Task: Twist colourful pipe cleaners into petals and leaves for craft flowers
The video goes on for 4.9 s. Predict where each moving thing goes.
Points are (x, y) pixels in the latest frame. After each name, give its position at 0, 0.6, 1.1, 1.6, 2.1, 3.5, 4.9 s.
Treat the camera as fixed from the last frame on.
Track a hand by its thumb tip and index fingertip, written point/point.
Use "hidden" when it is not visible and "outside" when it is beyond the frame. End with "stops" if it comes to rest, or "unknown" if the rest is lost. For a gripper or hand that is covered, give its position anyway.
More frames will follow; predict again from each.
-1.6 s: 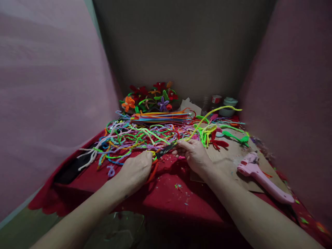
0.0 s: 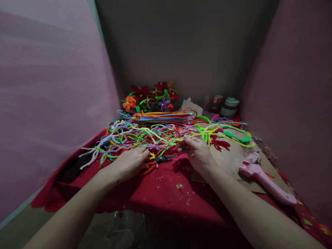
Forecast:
yellow pipe cleaner: (200, 135) (183, 143) (202, 124) (192, 126) (180, 133) (172, 178) (93, 137)
left hand: (148, 161)/(149, 159) (169, 157)/(163, 165) (160, 161)/(153, 171) unknown
right hand: (184, 136)/(182, 142) (185, 135)/(183, 141) (191, 129)/(186, 131) (184, 135)/(177, 136) (178, 143)/(170, 137) (178, 140)/(184, 157) (165, 161)/(168, 171)

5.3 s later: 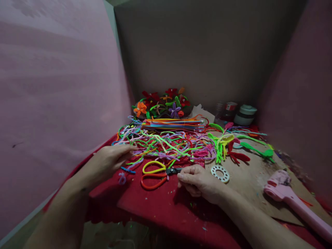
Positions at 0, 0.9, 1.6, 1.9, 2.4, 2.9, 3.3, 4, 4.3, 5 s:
light green pipe cleaner: (169, 145) (169, 127) (208, 141) (205, 142) (203, 142) (208, 141) (211, 141) (212, 147) (208, 149) (206, 156)
left hand: (132, 155)/(137, 151) (151, 125)/(153, 124) (184, 160)/(191, 155) (177, 150)/(185, 148) (174, 151)/(170, 155) (174, 154)/(170, 158) (176, 147)/(175, 145) (176, 162)/(174, 168) (177, 171)/(177, 177) (171, 133)/(173, 133)
right hand: (178, 175)/(181, 186) (176, 175)/(180, 187) (193, 151)/(189, 164) (197, 148)/(192, 150) (205, 144)/(203, 144) (213, 137)/(212, 139) (214, 137)/(215, 138) (216, 136)/(220, 139) (211, 139)/(216, 141) (205, 145)/(206, 146)

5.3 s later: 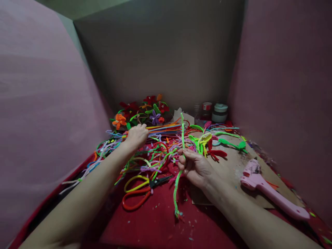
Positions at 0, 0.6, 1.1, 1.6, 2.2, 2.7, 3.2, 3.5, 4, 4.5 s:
light green pipe cleaner: (183, 165) (184, 162) (180, 164) (187, 155) (182, 180) (177, 187) (175, 190) (168, 178) (158, 168) (150, 169)
light green pipe cleaner: hidden (149, 116) (150, 116) (179, 167) (179, 182) (174, 187) (172, 190) (165, 178) (156, 169) (149, 170)
left hand: (145, 134)/(146, 135) (130, 109)/(130, 110) (132, 124)/(131, 127) (164, 195)/(167, 199) (141, 168)/(145, 173) (158, 132)/(160, 134) (163, 134)/(168, 136) (149, 131)/(151, 136) (133, 135)/(134, 137) (125, 134)/(127, 136)
right hand: (183, 151)/(181, 151) (183, 151)/(181, 151) (180, 153)/(177, 154) (183, 151)/(181, 156) (179, 167)/(179, 172) (169, 174)/(169, 180) (166, 175)/(162, 184) (165, 180)/(160, 187) (165, 180)/(160, 186) (162, 184)/(158, 192)

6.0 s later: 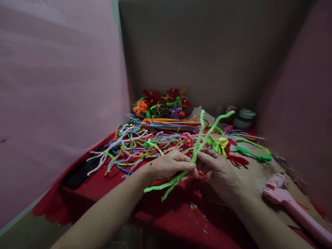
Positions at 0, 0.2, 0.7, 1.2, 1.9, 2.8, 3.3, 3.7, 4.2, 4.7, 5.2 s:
light green pipe cleaner: (193, 163) (198, 160) (199, 157) (205, 165) (197, 156) (197, 155) (196, 156) (201, 152) (196, 156) (191, 162) (192, 163)
light green pipe cleaner: (190, 164) (192, 160) (195, 153) (201, 172) (193, 156) (195, 156) (194, 157) (197, 154) (192, 157) (189, 161) (191, 162)
left hand: (197, 168)/(198, 181) (195, 159)/(195, 171) (196, 155)/(195, 164) (199, 173)/(199, 175) (198, 158)/(197, 155) (193, 159)/(195, 157) (193, 158)/(195, 153) (185, 149)/(192, 145) (198, 158)/(198, 150) (185, 136)/(182, 143) (180, 136)/(183, 138)
right hand: (199, 154)/(200, 156) (200, 151)/(201, 152) (198, 155)/(195, 153) (202, 154)/(203, 154) (197, 154)/(198, 163) (197, 158)/(193, 167) (195, 158)/(195, 163) (199, 154)/(207, 162) (195, 157)/(194, 168) (191, 163)/(190, 171) (193, 162)/(194, 168)

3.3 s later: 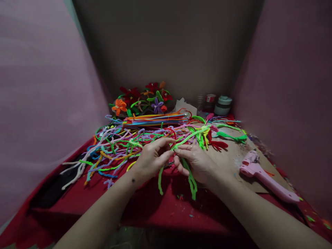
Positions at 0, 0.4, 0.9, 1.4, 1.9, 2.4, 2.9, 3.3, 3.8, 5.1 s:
light green pipe cleaner: (175, 149) (178, 144) (175, 149) (169, 155) (171, 156) (165, 153) (157, 155) (155, 149) (172, 153) (177, 148)
light green pipe cleaner: (173, 150) (174, 146) (171, 150) (167, 155) (169, 155) (163, 152) (155, 153) (153, 148) (170, 153) (175, 148)
left hand: (173, 151)/(176, 145) (161, 144)/(169, 139) (177, 150)/(178, 143) (161, 131)/(160, 139) (155, 131)/(160, 133) (153, 129)/(153, 131) (149, 129)/(149, 130) (149, 128)/(150, 129) (172, 145)/(171, 147) (174, 151)/(177, 149)
right hand: (174, 151)/(175, 156) (177, 146)/(186, 153) (173, 150)/(174, 160) (169, 156)/(168, 164) (172, 156)/(172, 162) (168, 159)/(165, 165) (161, 170)/(152, 171) (169, 171)/(156, 176) (172, 153)/(167, 158) (178, 149)/(179, 153)

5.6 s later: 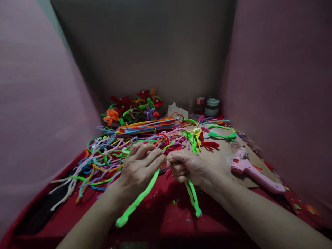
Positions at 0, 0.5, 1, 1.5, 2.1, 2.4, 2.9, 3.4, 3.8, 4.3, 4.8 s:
light green pipe cleaner: (167, 160) (161, 164) (160, 161) (160, 163) (154, 155) (160, 153) (160, 155) (161, 153) (160, 154) (159, 153) (164, 167)
light green pipe cleaner: (165, 161) (159, 164) (157, 161) (158, 164) (152, 153) (158, 152) (159, 154) (159, 154) (159, 154) (156, 153) (162, 168)
left hand: (161, 164)/(168, 161) (159, 165)/(156, 171) (155, 163)/(158, 158) (163, 162)/(157, 169) (151, 148)/(147, 152) (155, 147)/(153, 150) (158, 151)/(154, 155) (159, 153)/(155, 157) (160, 149)/(158, 154) (156, 147)/(155, 152) (159, 144)/(157, 146)
right hand: (169, 160)/(172, 165) (163, 171)/(165, 178) (163, 162)/(164, 169) (162, 168)/(160, 176) (160, 168)/(159, 175) (164, 167)/(166, 175) (171, 151)/(163, 145) (165, 154)/(165, 160) (160, 156)/(162, 165) (154, 152)/(158, 162) (154, 159)/(156, 164)

